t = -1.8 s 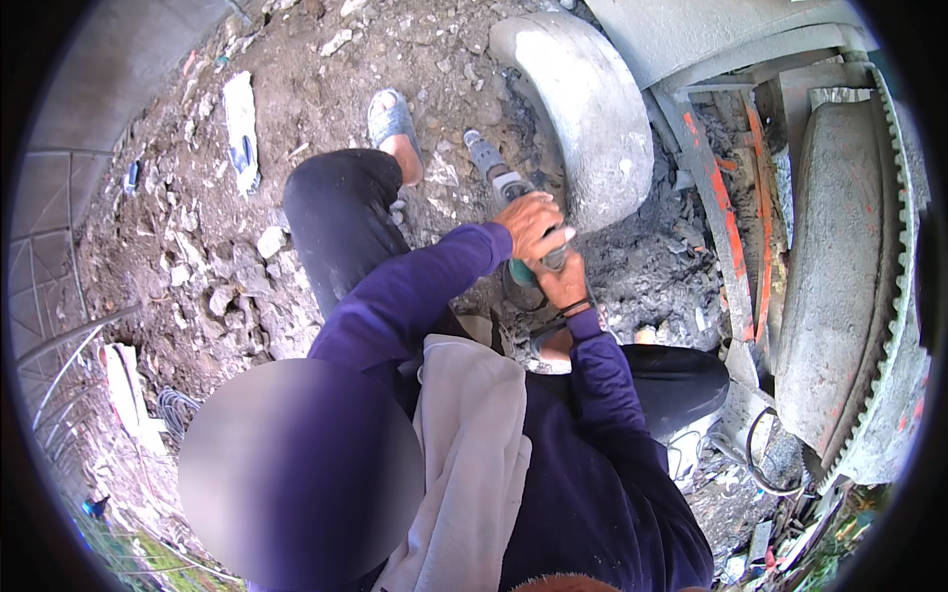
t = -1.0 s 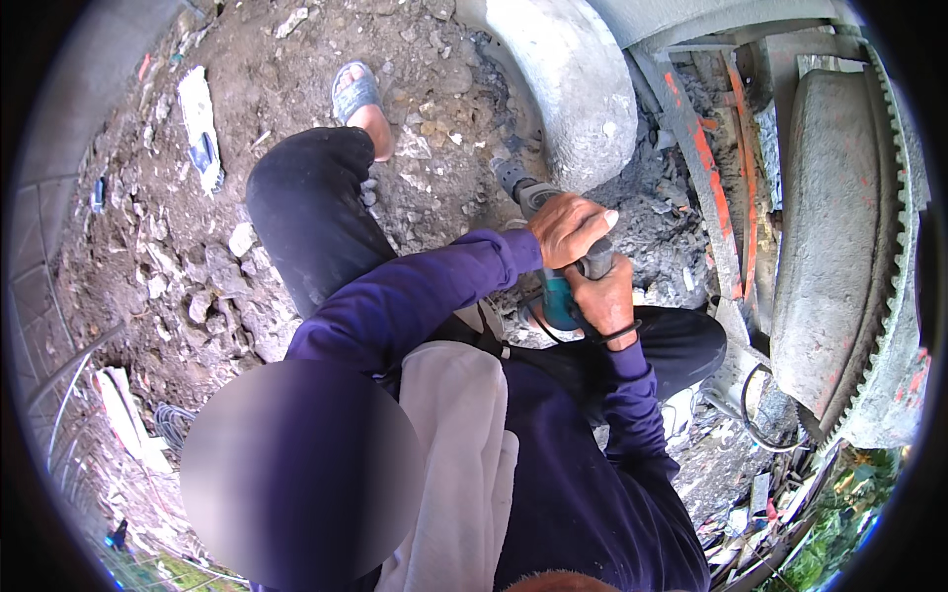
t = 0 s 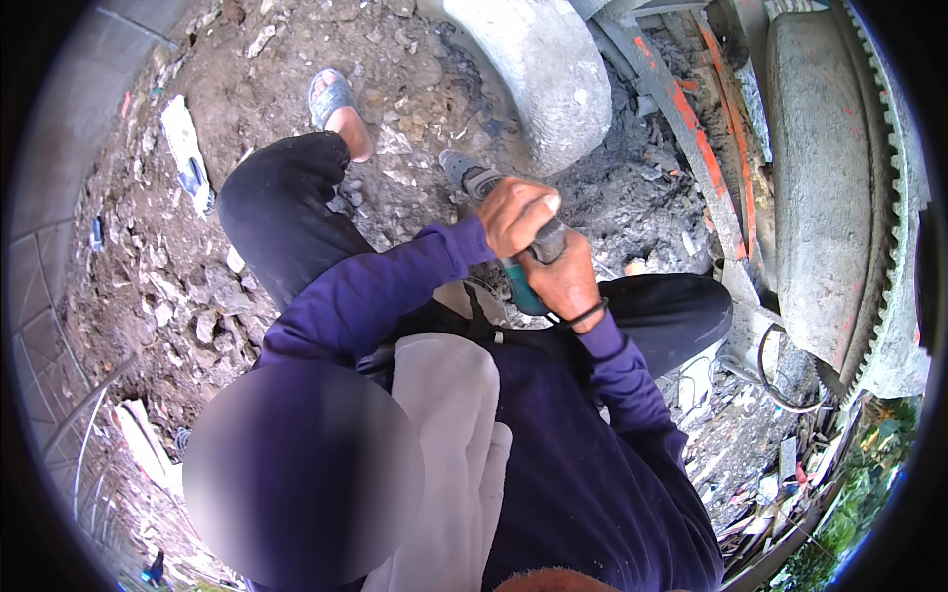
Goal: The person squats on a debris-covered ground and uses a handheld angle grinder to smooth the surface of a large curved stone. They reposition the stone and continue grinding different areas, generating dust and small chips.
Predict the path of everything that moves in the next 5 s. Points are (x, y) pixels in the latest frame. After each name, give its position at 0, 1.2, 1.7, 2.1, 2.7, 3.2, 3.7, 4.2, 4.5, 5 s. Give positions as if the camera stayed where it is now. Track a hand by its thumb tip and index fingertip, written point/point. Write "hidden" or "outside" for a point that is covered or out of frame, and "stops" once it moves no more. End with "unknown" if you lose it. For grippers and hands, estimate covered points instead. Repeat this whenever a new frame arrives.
teal and grey corded power hammer: (511, 229) (518, 221) (457, 147) (456, 154) (386, 23) (366, 6) (424, 94) (451, 136) (454, 147) (457, 157)
left hand: (545, 221)/(558, 208) (574, 220)/(579, 201) (464, 88)/(467, 100) (489, 102)/(486, 120) outside outside outside (546, 91)/(553, 67) (527, 101)/(535, 83) (473, 151)/(474, 140)
right hand: (522, 252)/(534, 242) (540, 254)/(551, 243) (452, 142)/(465, 135) (462, 162)/(472, 154) outside outside (443, 91)/(449, 74) (483, 184)/(491, 180) (487, 200)/(496, 192) (481, 204)/(487, 199)

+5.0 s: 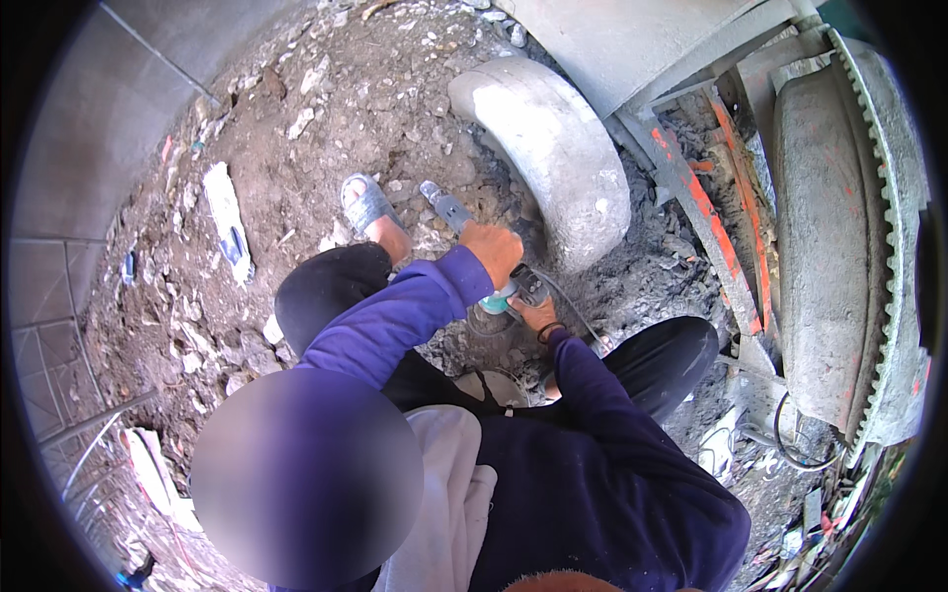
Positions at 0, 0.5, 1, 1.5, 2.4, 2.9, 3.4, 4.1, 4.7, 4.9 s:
teal and grey corded power hammer: (489, 259) (514, 268) (536, 280) (525, 274) (503, 262) (558, 307) (611, 335) (588, 296) (675, 304) (651, 272)
left hand: (505, 262)/(505, 251) (549, 245)/(545, 239) (588, 195)/(576, 177) (581, 193)/(569, 175) (482, 143)/(473, 128) (449, 130)/(431, 101) (498, 138)/(481, 112) (486, 186)/(471, 157) (524, 173)/(508, 143) (531, 176)/(514, 149)
right hand: (510, 300)/(515, 295) (513, 303)/(528, 293) (505, 275)/(521, 261) (473, 279)/(483, 263) (490, 290)/(504, 271) (568, 350)/(575, 326) (625, 328)/(641, 313) (611, 310)/(616, 275) (691, 301)/(706, 275) (663, 261)/(673, 248)

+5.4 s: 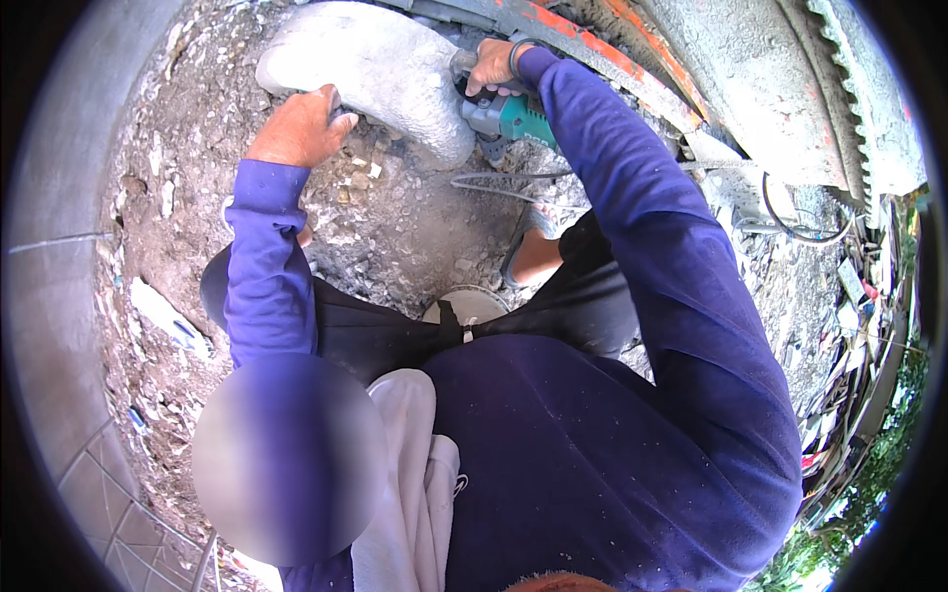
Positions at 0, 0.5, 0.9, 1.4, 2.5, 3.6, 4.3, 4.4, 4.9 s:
teal and grey corded power hammer: (501, 112) (500, 117) (503, 121) (505, 135) (508, 122) stops
flat grey scraping shard: hidden hidden hidden hidden (611, 190) hidden (606, 212) (561, 241) (366, 179)
left hand: (349, 118)/(328, 104) (338, 136)/(318, 117) (349, 109)/(327, 97) (377, 120)/(354, 108) (129, 217)/(128, 210) (223, 291)/(211, 275) (573, 328)/(597, 280) (554, 314)/(584, 274) (370, 199)/(350, 162)
right hand: (469, 91)/(489, 86) (474, 95)/(491, 88) (474, 99)/(472, 46) (484, 118)/(488, 70) (611, 208)/(625, 210) (631, 203)/(636, 199) (645, 225)/(650, 219) (598, 234)/(600, 226) (454, 50)/(455, 68)

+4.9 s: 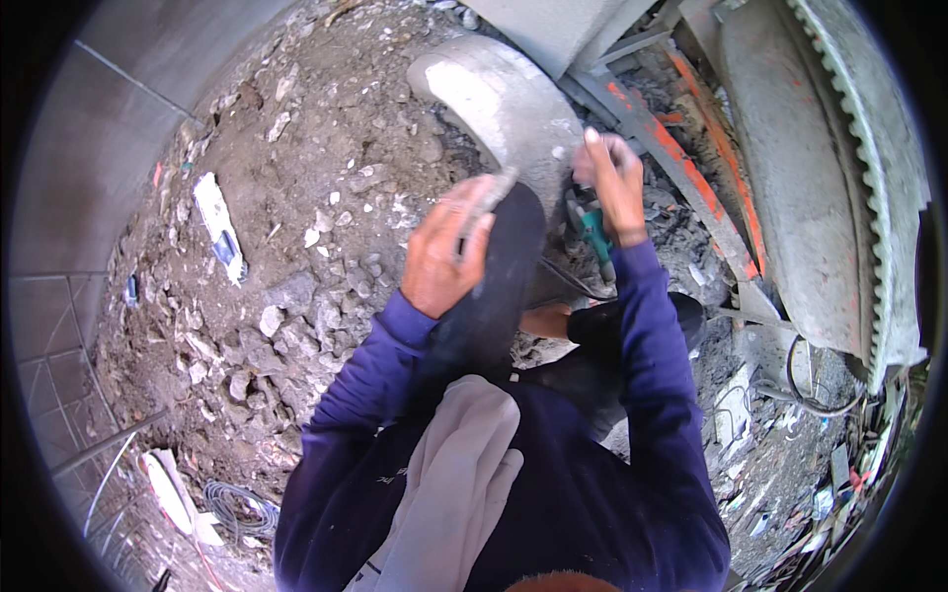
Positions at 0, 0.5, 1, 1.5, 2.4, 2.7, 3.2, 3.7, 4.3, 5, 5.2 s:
flat grey scraping shard: (487, 203) (422, 197) (360, 222) (314, 243) (436, 167) (382, 211) (351, 279) (386, 268) (422, 221) (456, 178) (390, 231)
left hand: (482, 220)/(483, 183) (431, 200)/(431, 185) (453, 152)/(450, 155) (319, 243)/(315, 242) (441, 181)/(418, 165) (388, 227)/(359, 216) (355, 288)/(346, 268) (399, 286)/(388, 261) (425, 228)/(417, 211) (450, 197)/(451, 197) (385, 249)/(393, 241)
right hand: (588, 135)/(582, 150) (516, 88)/(545, 79) (519, 88)/(547, 78) (516, 83)/(546, 74) (519, 86)/(548, 76) (524, 83)/(555, 76) (524, 81)/(555, 74) (523, 81)/(554, 75) (521, 85)/(549, 77) stops

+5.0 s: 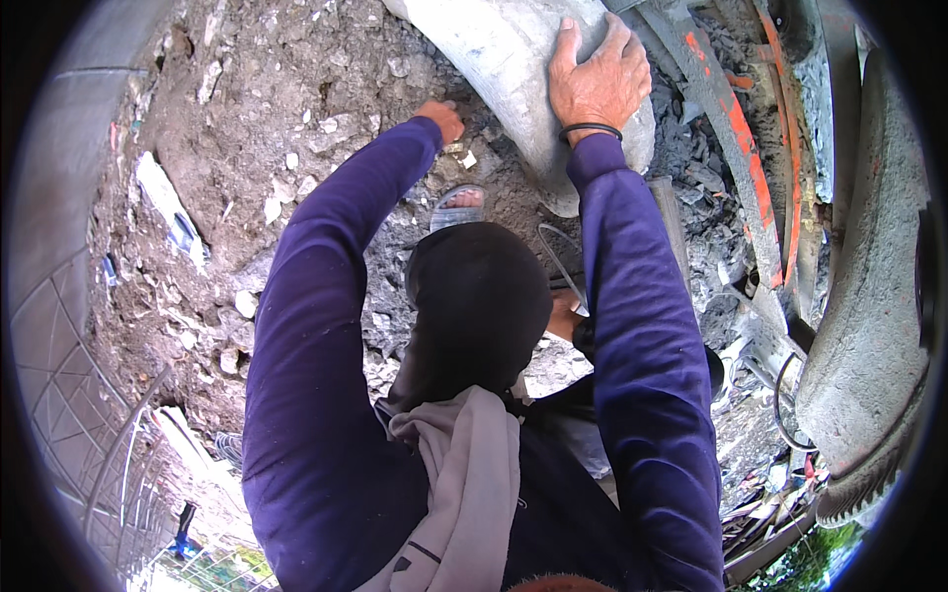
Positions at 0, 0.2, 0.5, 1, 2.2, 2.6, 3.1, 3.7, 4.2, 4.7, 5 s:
flat grey scraping shard: (452, 111) (369, 181) (287, 228) (428, 173) (351, 120) (346, 243) (442, 103) (344, 143) (401, 89) (291, 253) (300, 192)
left hand: (444, 137)/(446, 134) (363, 204)/(372, 192) (285, 239)/(306, 219) (423, 180)/(440, 172) (337, 136)/(356, 110) (333, 253)/(350, 232) (437, 112)/(449, 103) (336, 160)/(360, 138) (389, 92)/(404, 79) (291, 251)/(292, 246) (277, 219)/(290, 193)

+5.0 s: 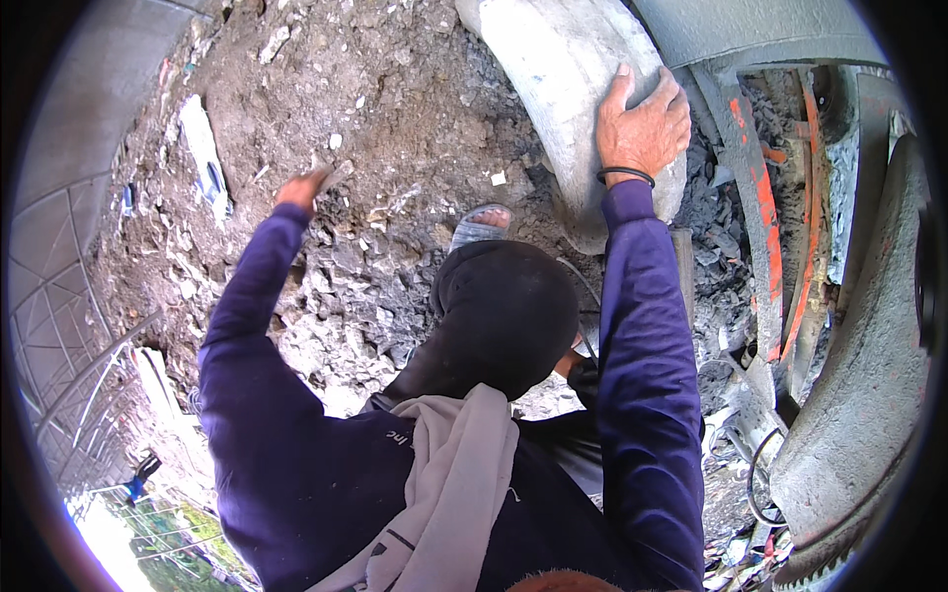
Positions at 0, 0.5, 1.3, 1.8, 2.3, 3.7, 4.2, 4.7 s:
teal and grey corded power hammer: (681, 269) (681, 269) hidden hidden hidden (656, 312) (634, 368) (619, 435)
flat grey scraping shard: (333, 176) (488, 151) (429, 208) (399, 203) (399, 203) hidden hidden hidden
left hand: (306, 196)/(324, 175) (475, 159)/(489, 154) (419, 215)/(439, 201) (387, 280)/(388, 272) (328, 310)/(325, 291) (721, 212)/(731, 140) (719, 158)/(711, 124) (660, 235)/(656, 207)
right hand: (619, 71)/(664, 70) (619, 72)/(664, 70) (624, 67)/(670, 67) (624, 66)/(672, 67) (620, 68)/(669, 71) (644, 229)/(660, 232) (596, 291)/(613, 281) (572, 423)/(591, 403)

